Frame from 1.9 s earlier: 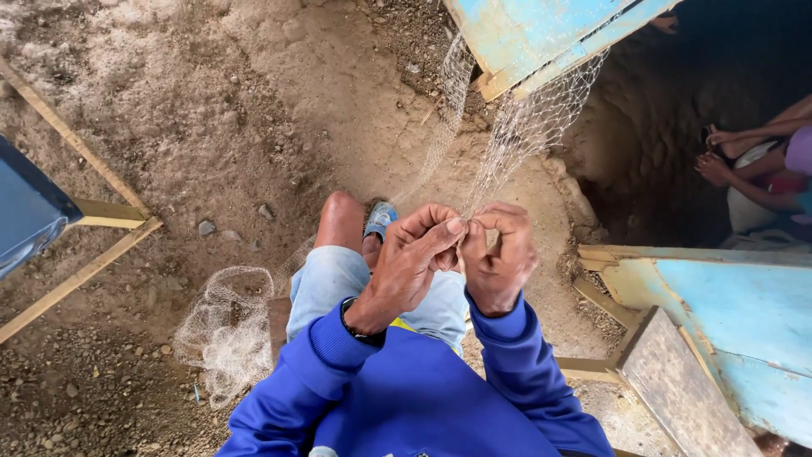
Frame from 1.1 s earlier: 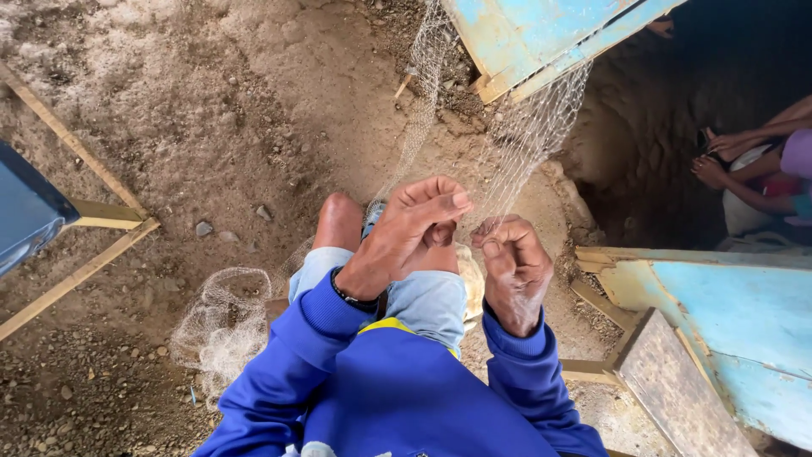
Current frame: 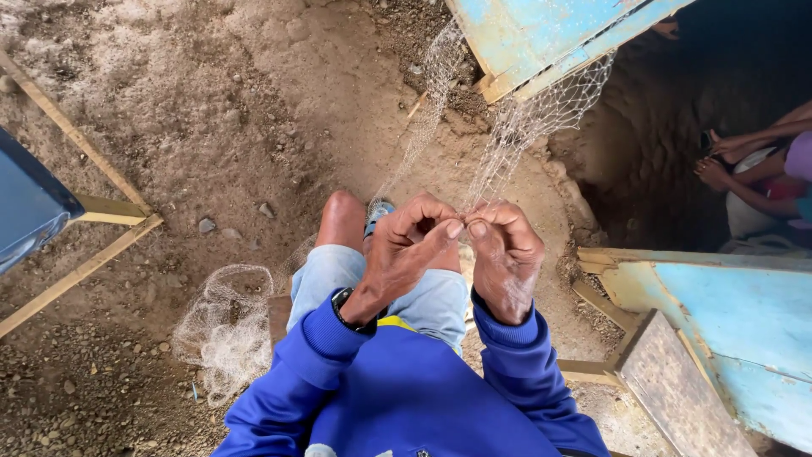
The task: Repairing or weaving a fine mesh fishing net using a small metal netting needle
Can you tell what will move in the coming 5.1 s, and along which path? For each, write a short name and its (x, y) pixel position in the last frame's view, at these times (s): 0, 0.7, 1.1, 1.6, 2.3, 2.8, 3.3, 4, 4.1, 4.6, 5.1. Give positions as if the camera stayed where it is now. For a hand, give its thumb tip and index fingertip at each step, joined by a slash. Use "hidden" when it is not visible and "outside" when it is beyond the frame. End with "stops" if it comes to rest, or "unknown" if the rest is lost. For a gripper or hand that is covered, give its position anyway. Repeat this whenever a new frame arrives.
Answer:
white fine mesh fishing net: (507, 142) (513, 143) (517, 142) (522, 141) (517, 143) (513, 144) (523, 143) (540, 145) (539, 145) (554, 128) (437, 58)
left hand: (460, 223)/(459, 226) (459, 222)/(458, 229) (464, 218)/(463, 227) (471, 209)/(468, 203) (465, 207)/(465, 201) (462, 206)/(461, 203) (453, 198)/(459, 193) (488, 236)/(494, 233) (490, 226)/(498, 226) (497, 211)/(507, 214) (485, 182)/(498, 181)
right hand: (474, 222)/(476, 222) (476, 217)/(477, 220) (480, 219)/(479, 226) (479, 217)/(478, 228) (486, 208)/(480, 216) (485, 211)/(481, 217) (484, 223)/(481, 233) (499, 232)/(493, 239) (504, 230)/(498, 235) (555, 234)/(573, 209) (511, 168)/(513, 167)

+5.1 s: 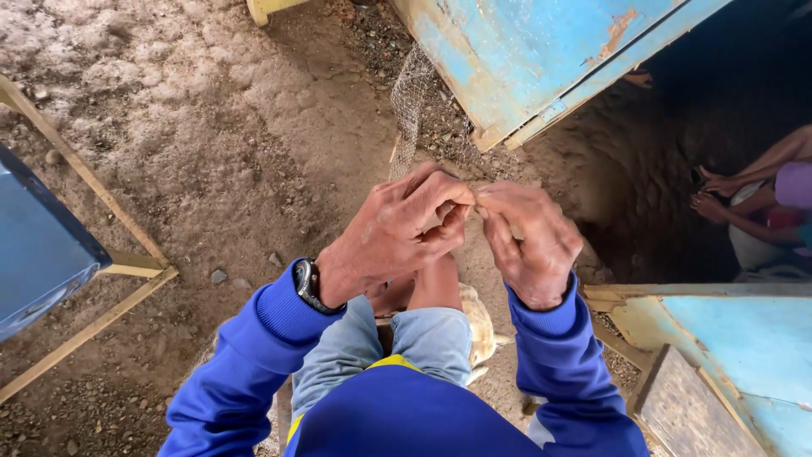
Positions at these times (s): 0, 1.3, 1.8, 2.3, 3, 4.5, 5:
white fine mesh fishing net: (409, 114) (469, 129) (463, 129) (466, 125) stops
left hand: (457, 210)/(466, 208) (456, 201)/(451, 211) (454, 209)/(451, 217) (458, 189)/(456, 189) (464, 197)/(459, 196) (470, 195)/(471, 200) (465, 196)/(470, 199)

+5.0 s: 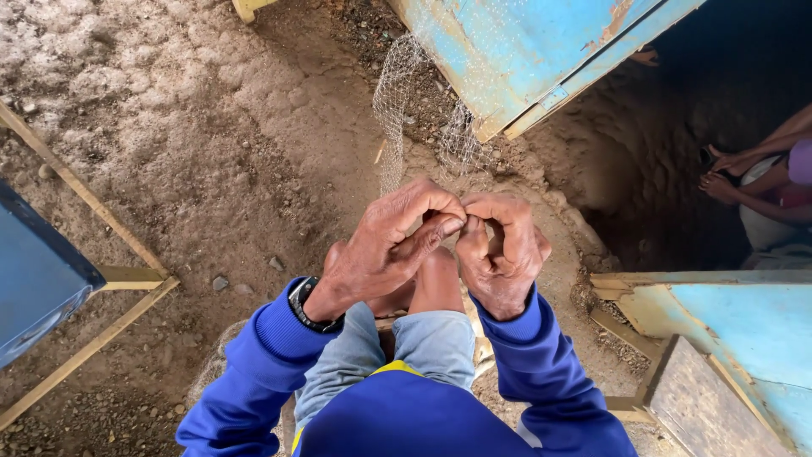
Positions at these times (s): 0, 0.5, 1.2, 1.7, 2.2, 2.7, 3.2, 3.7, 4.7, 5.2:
white fine mesh fishing net: (459, 140) (461, 142) (459, 149) (459, 146) (494, 162) (525, 158) (489, 159) (478, 187) (451, 179) (447, 172)
left hand: (456, 220)/(462, 222) (454, 222)/(459, 222) (459, 231)/(448, 230) (452, 224)/(446, 230) (399, 189)/(414, 214) (497, 186)/(512, 193) (445, 200)/(446, 205) (444, 247)/(444, 236) (433, 263)/(433, 261) (428, 252)/(429, 248)
right hand: (480, 210)/(472, 209) (477, 203)/(472, 207) (459, 214)/(459, 214) (471, 208)/(465, 207) (481, 239)/(482, 235) (493, 259)/(492, 252) (490, 247)/(488, 247) (479, 261)/(472, 262) (452, 256)/(453, 254) (469, 246)/(465, 220)

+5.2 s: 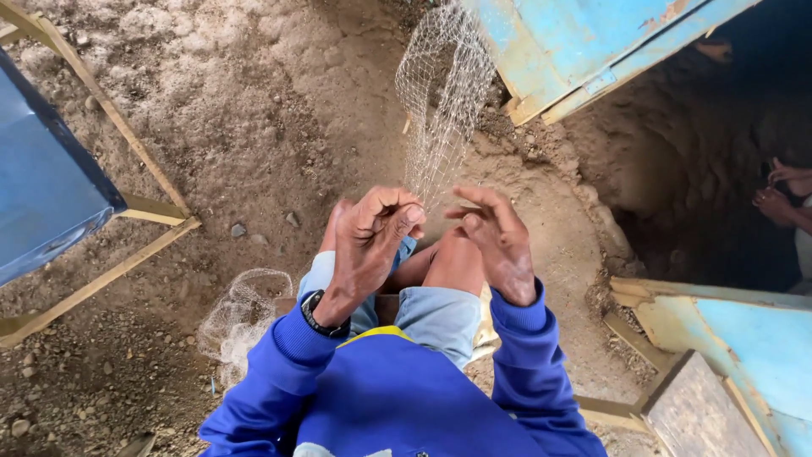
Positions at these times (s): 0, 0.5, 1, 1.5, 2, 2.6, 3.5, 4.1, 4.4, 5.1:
white fine mesh fishing net: (444, 127) (435, 134) (433, 141) (447, 148) (444, 149) (466, 156) (465, 152) (474, 150) stops
left hand: (415, 209)/(416, 206) (411, 212)/(410, 206) (403, 214)/(403, 205) (421, 217)/(424, 212) (422, 211)/(424, 212) (419, 199)/(420, 193) (422, 206)/(428, 198) (437, 205)/(441, 190) (431, 212)/(435, 198) (433, 210)/(434, 204)
right hand: (464, 214)/(465, 187) (428, 247)/(426, 261) (420, 222)/(420, 225) (428, 217)/(430, 226) (439, 213)/(434, 216) (438, 225)/(438, 234) (439, 217)/(441, 221) (447, 216)/(449, 226) (446, 211)/(448, 223) (443, 223)/(444, 234)

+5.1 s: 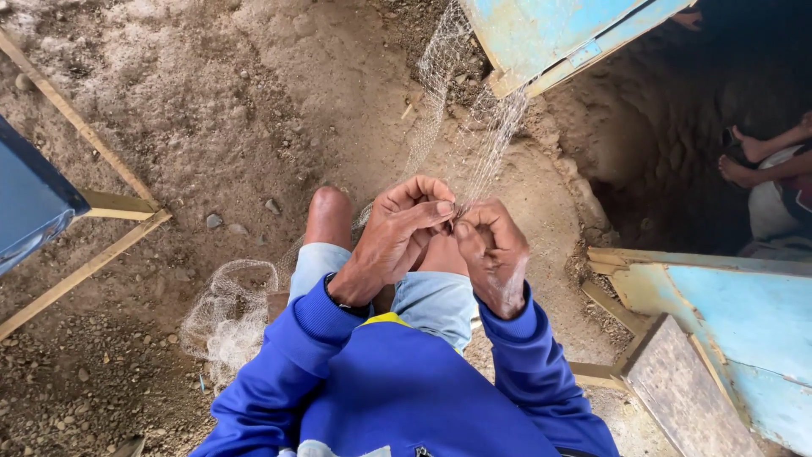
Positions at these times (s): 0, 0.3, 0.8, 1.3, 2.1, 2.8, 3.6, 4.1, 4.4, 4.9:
white fine mesh fishing net: (497, 140) (508, 138) (502, 138) (493, 136) (473, 137) (480, 141) (481, 138) (448, 126) (453, 130) (472, 137)
left hand: (449, 204)/(448, 197) (463, 189)/(468, 177) (457, 178)/(463, 180) (436, 188)/(436, 181) (430, 215)/(430, 203) (435, 214)/(435, 210) (432, 208)/(431, 207) (419, 206)/(419, 200) (417, 213)/(417, 206) (433, 215)/(433, 212)
right hand: (461, 217)/(461, 228) (471, 220)/(472, 233) (466, 219)/(467, 229) (463, 210)/(468, 223) (451, 211)/(451, 214) (453, 208)/(454, 221) (452, 213)/(448, 217) (464, 198)/(440, 195) (432, 203)/(431, 201) (450, 213)/(449, 219)

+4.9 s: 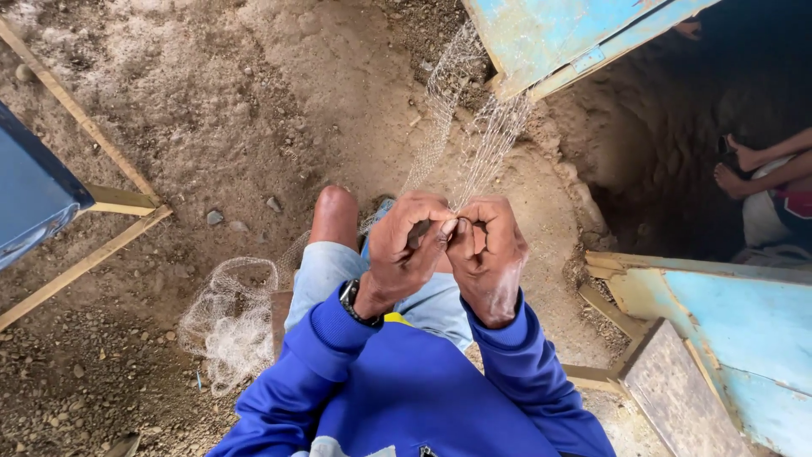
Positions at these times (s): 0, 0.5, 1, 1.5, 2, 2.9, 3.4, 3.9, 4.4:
white fine mesh fishing net: (490, 140) (481, 134) (483, 133) (512, 140) (519, 142) (490, 138) (492, 140) stops
left hand: (450, 216)/(451, 213) (439, 218)/(437, 211) (442, 209)/(440, 201) (447, 189)/(456, 187) (461, 193)/(466, 186) (451, 216)/(454, 202) (455, 202)/(458, 191) (454, 214)/(457, 198) (454, 211)/(454, 201)
right hand: (465, 214)/(463, 220) (464, 220)/(457, 241) (460, 201)/(461, 197) (471, 212)/(472, 217) (479, 211)/(479, 214) (463, 215)/(470, 216) (463, 213)/(468, 223) (470, 210)/(477, 221) (479, 205)/(479, 216)

